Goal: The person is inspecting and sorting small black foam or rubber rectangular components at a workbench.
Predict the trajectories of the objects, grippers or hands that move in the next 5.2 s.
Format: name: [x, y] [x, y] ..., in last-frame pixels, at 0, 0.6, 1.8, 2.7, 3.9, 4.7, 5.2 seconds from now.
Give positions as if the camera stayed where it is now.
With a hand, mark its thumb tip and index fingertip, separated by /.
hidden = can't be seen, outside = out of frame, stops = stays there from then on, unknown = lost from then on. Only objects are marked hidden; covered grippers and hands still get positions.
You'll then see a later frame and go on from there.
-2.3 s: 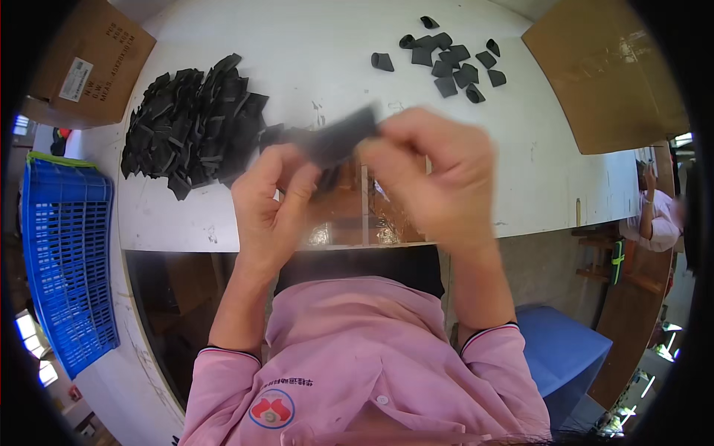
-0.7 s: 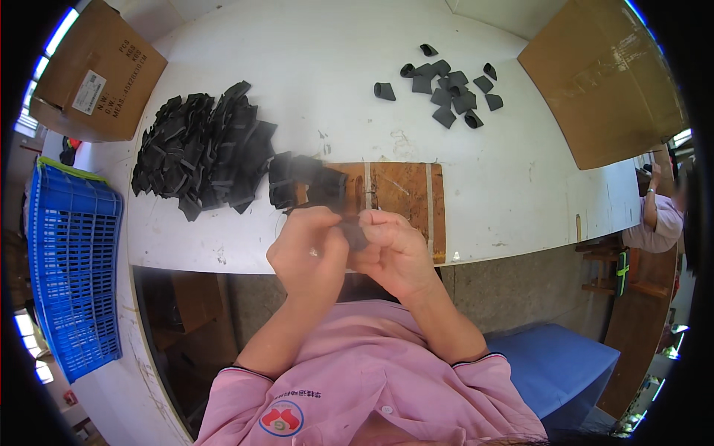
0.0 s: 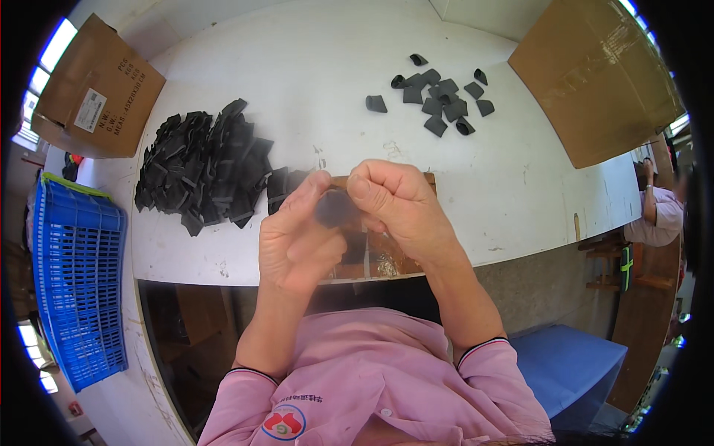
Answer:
small black fabric sleeve: [334, 209] [339, 207] [320, 191] [495, 135] stops
small black fabric sleeve: hidden hidden hidden [365, 242] [371, 238] [365, 246] [345, 246]
left hand: [306, 188]/[322, 179] [329, 203]/[324, 198] [322, 205]/[319, 200] [351, 242]/[349, 239] [354, 249]/[353, 246] [359, 253]/[357, 238] [319, 234]/[323, 218]
right hand: [348, 181]/[349, 207] [340, 233]/[360, 193] [347, 193]/[360, 189] [372, 255]/[376, 245] [380, 253]/[387, 244] [377, 244]/[376, 240] [359, 198]/[363, 222]

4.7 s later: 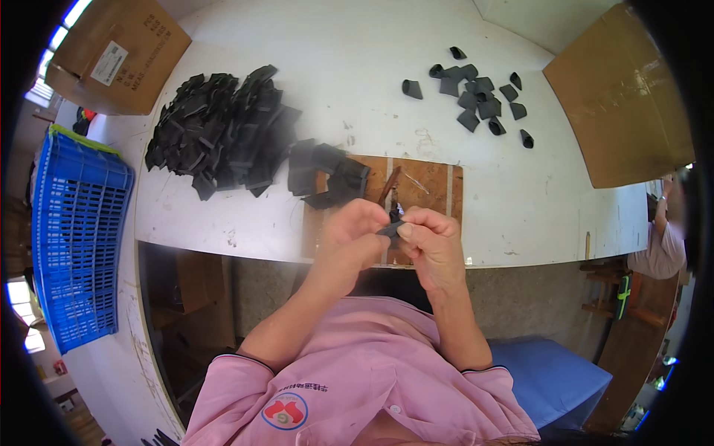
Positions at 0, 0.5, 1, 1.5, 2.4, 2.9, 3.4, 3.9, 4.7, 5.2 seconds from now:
small black fabric sleeve: [390, 231] [379, 225] [382, 185] [356, 169] [358, 160] [403, 126] [437, 101] stops
small black fabric sleeve: hidden hidden hidden hidden hidden hidden hidden [377, 236] [392, 251] [384, 233]
left hand: [384, 237]/[384, 221] [358, 209]/[364, 192] [371, 172]/[369, 133] [319, 156]/[333, 157] [359, 174]/[365, 177] [369, 186]/[352, 175] [343, 185]/[338, 187] [360, 232]/[359, 228] [374, 241]/[379, 240] [374, 240]/[372, 234]
right hand: [402, 230]/[401, 226] [406, 176]/[403, 203] [405, 162]/[410, 163] [387, 187]/[404, 170] [395, 180]/[401, 174] [474, 115]/[452, 119] [405, 220]/[396, 227] [384, 233]/[380, 219] [398, 229]/[393, 232] [385, 242]/[392, 230]

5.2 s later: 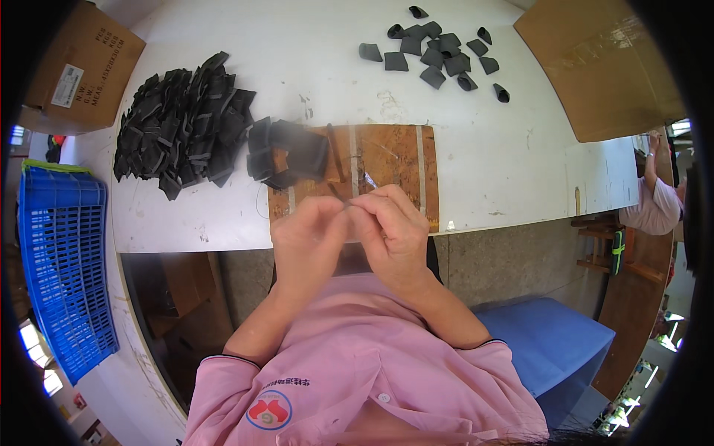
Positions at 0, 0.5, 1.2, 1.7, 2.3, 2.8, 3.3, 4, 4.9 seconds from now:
small black fabric sleeve: [349, 207] [345, 197] [340, 158] [335, 149] [310, 138] [331, 149] [334, 131] [365, 171] [401, 99]
left hand: [341, 216]/[337, 210] [336, 205]/[333, 192] [294, 144]/[305, 124] [306, 143]/[308, 119] [254, 127]/[265, 128] [321, 148]/[322, 128] [320, 137]/[315, 124] [350, 197]/[344, 193] [314, 168]/[308, 167]
right hand: [351, 217]/[357, 202] [356, 195]/[352, 196] [345, 117]/[344, 150] [336, 128]/[341, 150] [330, 153]/[345, 131] [348, 155]/[356, 143] [343, 145]/[349, 138] [381, 198]/[377, 210] [447, 116]/[443, 116]

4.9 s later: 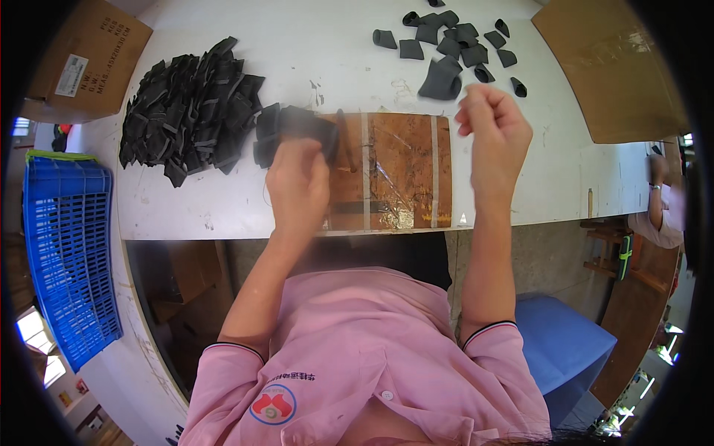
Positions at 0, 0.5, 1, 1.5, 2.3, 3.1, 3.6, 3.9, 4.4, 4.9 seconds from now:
small black fabric sleeve: [415, 88] [430, 59] stops
small black fabric sleeve: hidden hidden [284, 146] [356, 195] [348, 200] [346, 138] [351, 142] [367, 146] [372, 128] [301, 114]
left hand: [324, 156]/[317, 155] [330, 132]/[319, 132] [292, 150]/[295, 150] [350, 197]/[347, 193] [325, 185]/[324, 157] [321, 133]/[329, 113] [306, 117]/[324, 114] [309, 110]/[317, 109] [339, 136]/[347, 121] [277, 127]/[287, 116]
right hand: [464, 107]/[460, 107] [409, 175]/[405, 174] [379, 193]/[377, 190] [369, 200]/[375, 189] [366, 167]/[367, 193] [359, 98]/[356, 134] [336, 107]/[338, 141] [332, 106]/[345, 146] [368, 146]/[379, 122] [341, 152]/[361, 121]

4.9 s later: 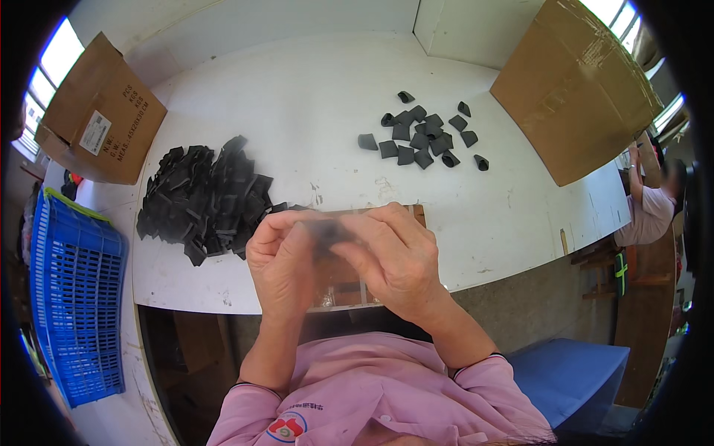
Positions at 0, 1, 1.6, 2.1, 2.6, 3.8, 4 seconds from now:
small black fabric sleeve: [325, 232] [346, 226] [400, 219] [367, 254] [362, 260] [436, 159] [436, 159]
left hand: [300, 230]/[305, 222] [341, 235]/[341, 222] [324, 256]/[313, 233] [362, 267]/[356, 267] [353, 271]/[346, 273] [325, 257]/[325, 255] [338, 274]/[335, 270]
right hand: [342, 246]/[354, 226] [347, 239]/[356, 231] [399, 232]/[402, 234] [386, 263]/[383, 275] [375, 274]/[378, 273] [357, 277]/[362, 270] [353, 275]/[357, 268]

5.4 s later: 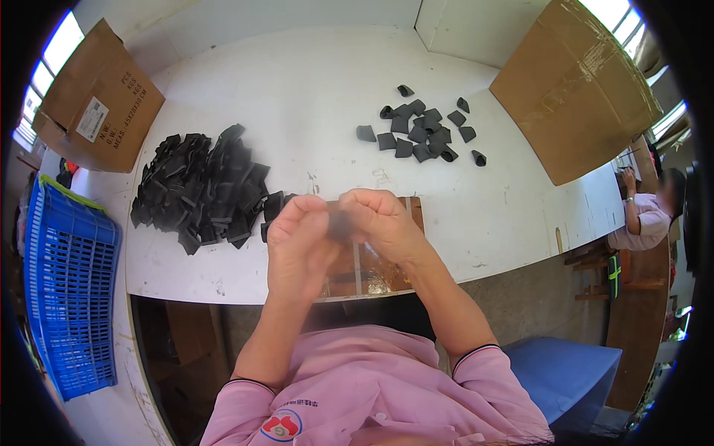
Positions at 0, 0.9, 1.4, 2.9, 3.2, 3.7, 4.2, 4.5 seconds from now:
small black fabric sleeve: [339, 224] [343, 205] [321, 207] [333, 216] [332, 217] [323, 216] [368, 198] [360, 232]
left hand: [319, 215]/[321, 206] [334, 214]/[346, 199] [283, 206]/[296, 193] [321, 221]/[329, 209] [320, 223]/[326, 213] [324, 223]/[332, 223] [332, 233]/[321, 204] [348, 250]/[339, 241]
right hand: [351, 197]/[353, 221] [344, 221]/[358, 218] [345, 225]/[347, 207] [343, 225]/[347, 216] [339, 229]/[341, 219] [343, 224]/[345, 214] [376, 209]/[372, 226] [372, 239]/[362, 256]

